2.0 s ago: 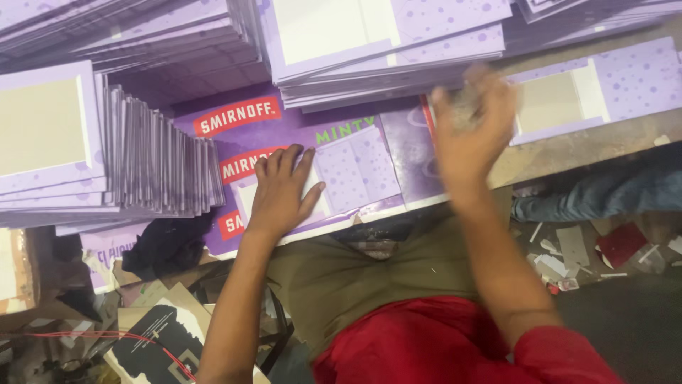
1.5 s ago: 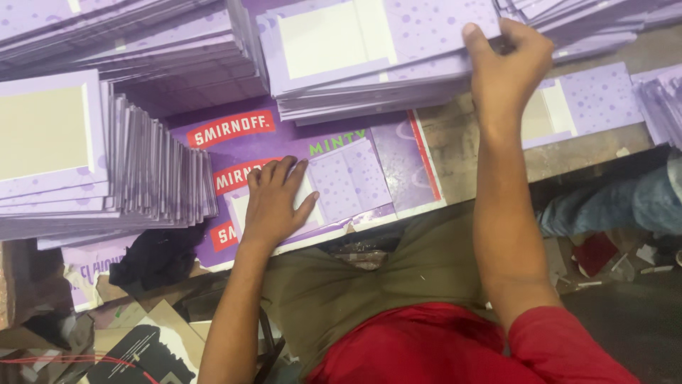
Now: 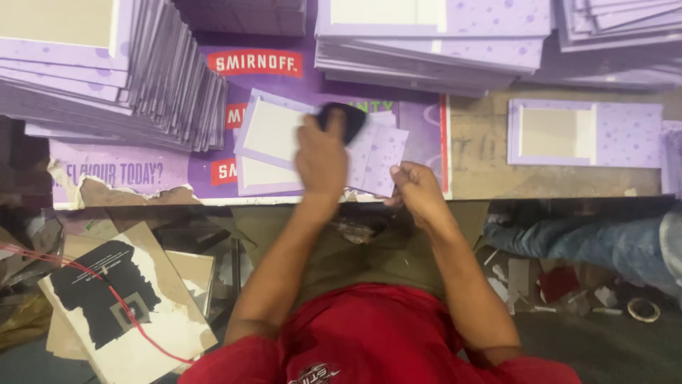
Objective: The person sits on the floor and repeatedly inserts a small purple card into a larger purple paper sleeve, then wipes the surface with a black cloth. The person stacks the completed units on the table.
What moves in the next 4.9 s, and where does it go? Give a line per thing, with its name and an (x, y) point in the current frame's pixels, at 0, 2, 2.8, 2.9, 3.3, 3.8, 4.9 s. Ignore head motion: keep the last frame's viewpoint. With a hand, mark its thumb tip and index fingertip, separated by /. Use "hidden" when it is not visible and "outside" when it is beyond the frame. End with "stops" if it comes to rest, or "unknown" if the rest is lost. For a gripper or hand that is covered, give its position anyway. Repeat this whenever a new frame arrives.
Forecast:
black cloth: (341, 121) (143, 268) (121, 186) stops
purple dotted paper sleeve: (322, 144) (298, 160) (305, 174) (308, 165) stops
left hand: (332, 136)/(334, 111) (100, 259)/(96, 250) (329, 194)/(334, 160) (326, 182)/(336, 157) (339, 213)/(336, 167) (344, 203)/(345, 157) (346, 202)/(366, 195)
right hand: (393, 167)/(384, 177) (430, 165)/(442, 170) (405, 195)/(396, 201) (409, 186)/(421, 181) (376, 157)/(390, 139) (355, 162)/(365, 138) (376, 149)/(376, 145)

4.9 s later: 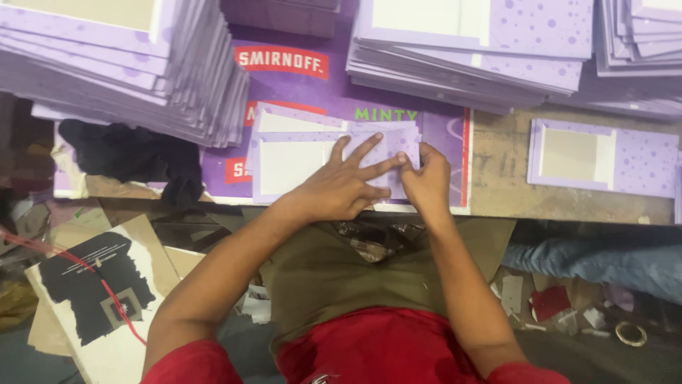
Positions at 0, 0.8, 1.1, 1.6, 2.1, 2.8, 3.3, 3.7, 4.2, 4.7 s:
purple dotted paper sleeve: (336, 165) (331, 156) (337, 149) (336, 154) (327, 145) (341, 149) (340, 143) (337, 156) (340, 152) (330, 161)
small stack of purple sleeves: (328, 128) (328, 128) (328, 128) (328, 128) (328, 128) (328, 128) (328, 128) (328, 128) (328, 128) (336, 168)
left hand: (368, 205)/(389, 201) (371, 176)/(360, 127) (337, 143)/(327, 115) (344, 141)/(328, 114) (341, 147)/(328, 108) (346, 132)/(325, 117) (349, 163)/(347, 125) (360, 200)/(356, 151) (345, 208)/(369, 126) (352, 196)/(351, 115)
right hand: (404, 155)/(403, 151) (395, 157)/(403, 133) (407, 155)/(406, 137) (399, 160)/(400, 139) (331, 183)/(355, 138) (385, 165)/(388, 150) (392, 165)/(397, 152) (393, 169)/(404, 156) (384, 196)/(388, 193) (387, 195)/(393, 208)

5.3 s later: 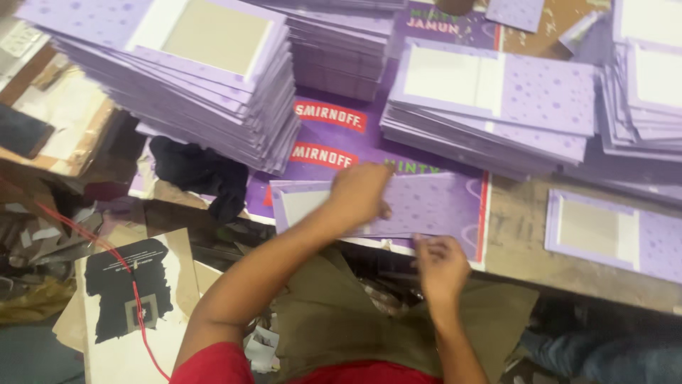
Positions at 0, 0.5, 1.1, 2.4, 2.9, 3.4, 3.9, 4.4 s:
purple dotted paper sleeve: (362, 206) (374, 197) (432, 198) (432, 174) (367, 210) (366, 206) stops
small stack of purple sleeves: (362, 210) (375, 203) (432, 204) (430, 180) (367, 210) (368, 204) (371, 202) (376, 210)
left hand: (389, 216)/(390, 173) (392, 204)/(403, 185) (396, 204)/(398, 185) (379, 189)/(374, 177) (354, 178)/(337, 168) (381, 250)/(397, 191) stops
right hand: (417, 238)/(427, 245) (419, 230)/(473, 204) (476, 217)/(513, 186) (461, 164)/(489, 172) (439, 220)/(443, 229) (428, 220)/(436, 235) (427, 220)/(437, 231) (595, 150)/(603, 163)

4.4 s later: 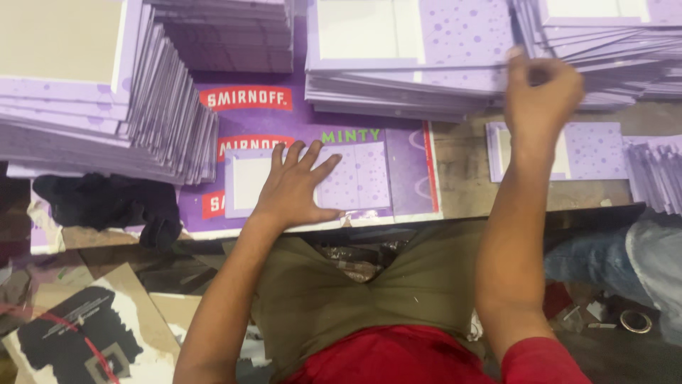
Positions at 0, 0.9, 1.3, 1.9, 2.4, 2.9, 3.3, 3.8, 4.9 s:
purple dotted paper sleeve: (413, 29) (426, 29) (430, 34) (439, 35) (430, 41) (453, 18) (333, 155) (308, 190) (288, 190)
left hand: (339, 217)/(336, 157) (339, 216)/(335, 154) (344, 194)/(328, 148) (386, 78)/(384, 36) (384, 76)/(382, 37) (380, 53)/outside (281, 179)/(303, 154) (338, 215)/(327, 165) (327, 208)/(307, 138)
right hand: (514, 53)/(524, 65) (514, 51)/(514, 56) (509, 53)/(525, 50) (517, 52)/(530, 53) (492, 21)/(536, 4) (528, 3)/outside (406, 160)/(412, 135) (359, 200)/(363, 169) (353, 193)/(362, 172)

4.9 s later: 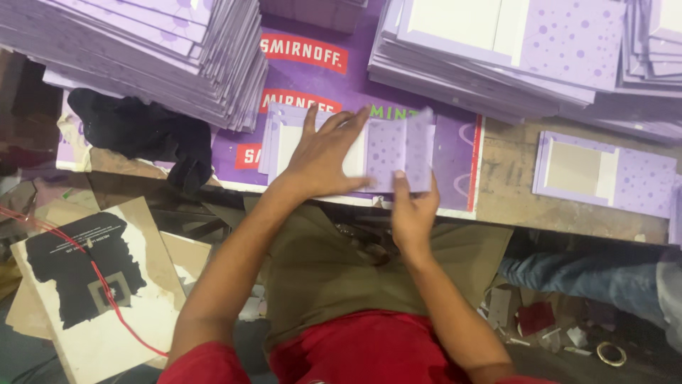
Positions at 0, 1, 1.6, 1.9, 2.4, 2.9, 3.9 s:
small stack of purple sleeves: (343, 151) (343, 151) (344, 160) (339, 164) (368, 143) (344, 151) (339, 167)
purple dotted paper sleeve: (355, 153) (348, 150) (341, 155) (336, 157) (365, 138) (345, 145) (344, 163)
left hand: (366, 184)/(364, 106) (350, 193)/(368, 129) (363, 190)/(372, 112) (361, 189)/(360, 127) (383, 157)/(407, 132) (361, 160)/(331, 131) (353, 130)/(345, 114)
right hand: (396, 174)/(408, 156) (405, 184)/(427, 159) (403, 183)/(420, 167) (401, 186)/(424, 162) (428, 173)/(442, 155) (408, 166)/(420, 157) (535, 115)/(550, 118)

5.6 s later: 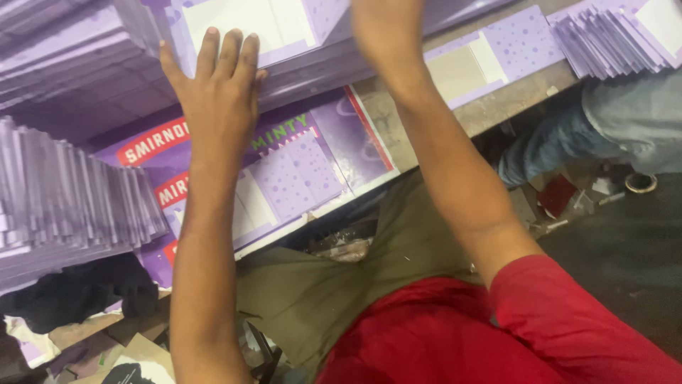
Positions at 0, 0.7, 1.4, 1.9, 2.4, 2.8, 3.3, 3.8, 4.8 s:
black cloth: (85, 293) (85, 293) (85, 293) (70, 300) (280, 169) (187, 202) (248, 215) (180, 210) (183, 280)
purple dotted paper sleeve: (282, 21) (231, 97) (237, 207) (237, 206) (244, 202) (234, 206) (227, 213) (238, 210) (229, 206)
left hand: (260, 74)/(249, 42) (213, 158)/(216, 144) (117, 293)/(50, 320) (66, 299)/(25, 308) (314, 171)/(296, 155) (222, 197)/(185, 195) (258, 217)/(233, 206) (191, 198)/(175, 201) (166, 289)/(151, 294)
right hand: outside (390, 79)/(383, 45) (314, 185)/(308, 168) (312, 169)/(305, 175) (324, 161)/(314, 167) (311, 177)/(304, 163) (318, 187)/(299, 184) (311, 189)/(317, 171) (311, 183)/(301, 162)

